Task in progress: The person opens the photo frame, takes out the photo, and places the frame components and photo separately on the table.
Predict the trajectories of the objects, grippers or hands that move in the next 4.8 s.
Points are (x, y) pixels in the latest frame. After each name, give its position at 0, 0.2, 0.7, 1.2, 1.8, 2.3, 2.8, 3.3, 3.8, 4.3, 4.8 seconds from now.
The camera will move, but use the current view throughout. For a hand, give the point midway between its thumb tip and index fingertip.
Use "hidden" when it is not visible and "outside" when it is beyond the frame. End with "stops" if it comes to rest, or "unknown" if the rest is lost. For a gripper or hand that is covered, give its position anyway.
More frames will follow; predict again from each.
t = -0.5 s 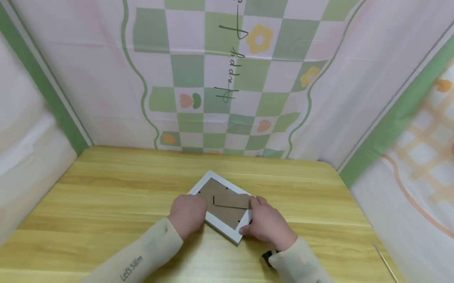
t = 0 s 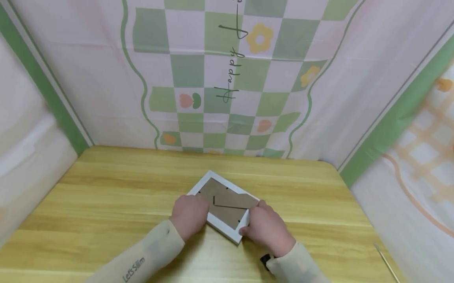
left hand: (206, 214) (206, 215) (210, 224) (217, 237) (219, 243) (219, 244) (223, 249) (214, 231) (210, 217) (209, 208) (210, 206)
right hand: (256, 230) (256, 231) (261, 225) (266, 212) stops

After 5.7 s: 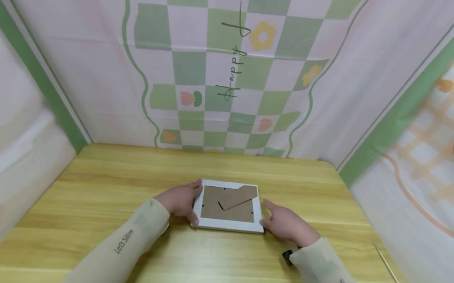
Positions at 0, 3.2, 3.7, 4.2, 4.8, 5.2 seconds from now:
screwdriver with black and yellow handle: (390, 269) (330, 238) (325, 225) (320, 213) (328, 194) (320, 190)
right hand: (271, 210) (356, 257) unknown

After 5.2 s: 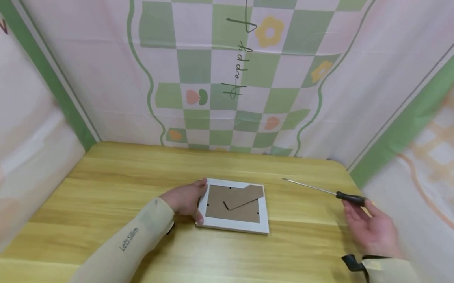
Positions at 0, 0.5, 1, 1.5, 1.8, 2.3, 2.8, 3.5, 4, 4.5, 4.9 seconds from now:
screwdriver with black and yellow handle: (328, 192) (293, 190) (265, 196) (254, 198) (253, 198) (253, 198) (252, 199) (252, 198) (252, 199) (252, 195) (249, 192)
right hand: (373, 198) (339, 189) (307, 190) (296, 191) (294, 192) (293, 194) (291, 193) (291, 192) (291, 194) (287, 187) (284, 184)

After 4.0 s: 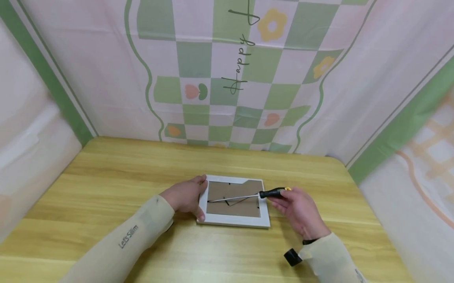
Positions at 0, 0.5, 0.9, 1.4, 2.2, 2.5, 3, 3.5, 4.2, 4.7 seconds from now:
screwdriver with black and yellow handle: (252, 196) (252, 191) (250, 189) (248, 185) (243, 181) (240, 177) (232, 175) (218, 174) (205, 162) (213, 160)
right hand: (291, 191) (287, 184) (284, 181) (280, 175) (270, 166) (263, 163) (252, 160) (233, 158) (213, 157) (220, 156)

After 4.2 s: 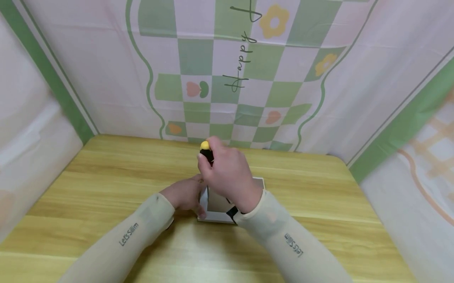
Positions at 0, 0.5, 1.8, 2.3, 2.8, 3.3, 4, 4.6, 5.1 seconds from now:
screwdriver with black and yellow handle: (206, 160) (214, 157) (244, 178) (242, 176) (218, 169) (201, 152) (186, 152) (241, 171) (256, 197)
right hand: (214, 155) (222, 154) (269, 165) (264, 162) (231, 152) (207, 150) (194, 150) (265, 154) (288, 194)

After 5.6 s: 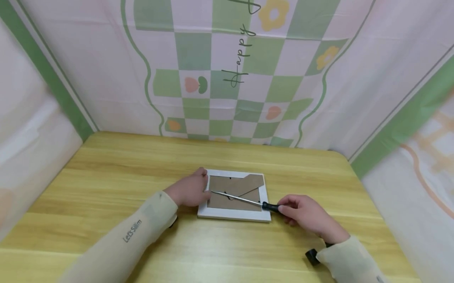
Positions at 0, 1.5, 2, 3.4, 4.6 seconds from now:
screwdriver with black and yellow handle: (254, 203) (255, 201) (253, 203) (290, 185) (285, 185)
left hand: (218, 184) (219, 187) (215, 192) (216, 205) (219, 221)
right hand: (286, 207) (286, 208) (283, 211) (328, 180) (323, 183)

